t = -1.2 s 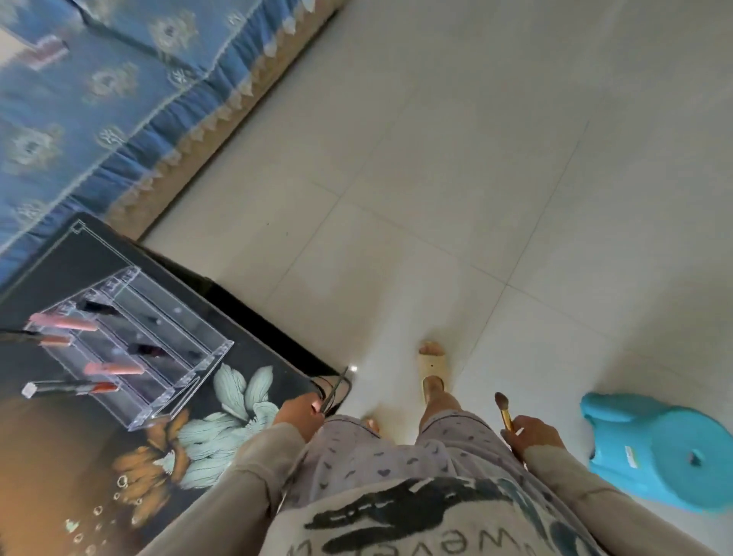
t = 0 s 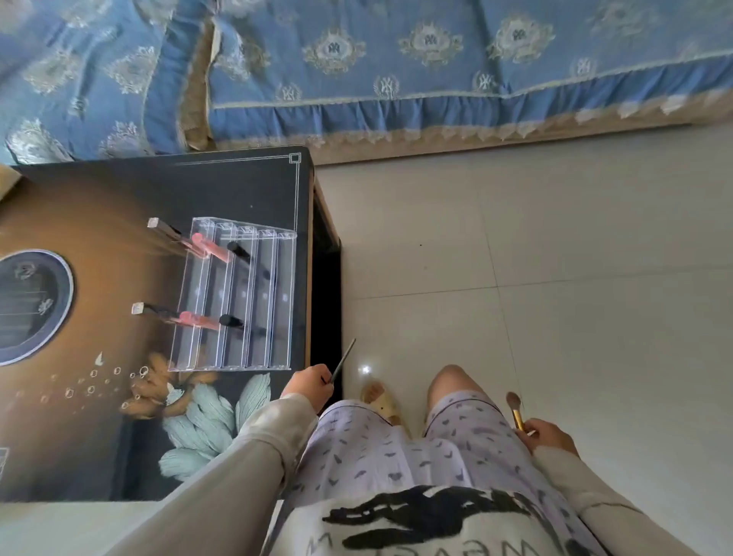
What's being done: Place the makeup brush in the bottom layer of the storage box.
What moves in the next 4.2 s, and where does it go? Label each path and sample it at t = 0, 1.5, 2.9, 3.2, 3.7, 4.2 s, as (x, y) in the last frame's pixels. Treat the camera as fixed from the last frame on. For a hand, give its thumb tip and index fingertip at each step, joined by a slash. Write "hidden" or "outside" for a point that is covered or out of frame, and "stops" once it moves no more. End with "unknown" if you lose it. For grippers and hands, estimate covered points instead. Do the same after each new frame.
slim makeup brush with black handle: (340, 365) (287, 342) (266, 283) (267, 284) (266, 292) (266, 292)
large fluffy makeup brush with gold ferrule: (520, 428) (362, 233) (346, 193) (335, 197) (284, 263) (281, 294)
left hand: (323, 385)/(328, 385) (287, 359)/(293, 353) (268, 298)/(265, 295) (271, 294)/(264, 297) (323, 335)/(327, 332) (380, 379)/(383, 374)
right hand: (511, 433)/(518, 443) (364, 236)/(372, 236) (337, 202)/(343, 201) (327, 205)/(334, 204) (282, 268)/(280, 265) (286, 288)/(279, 295)

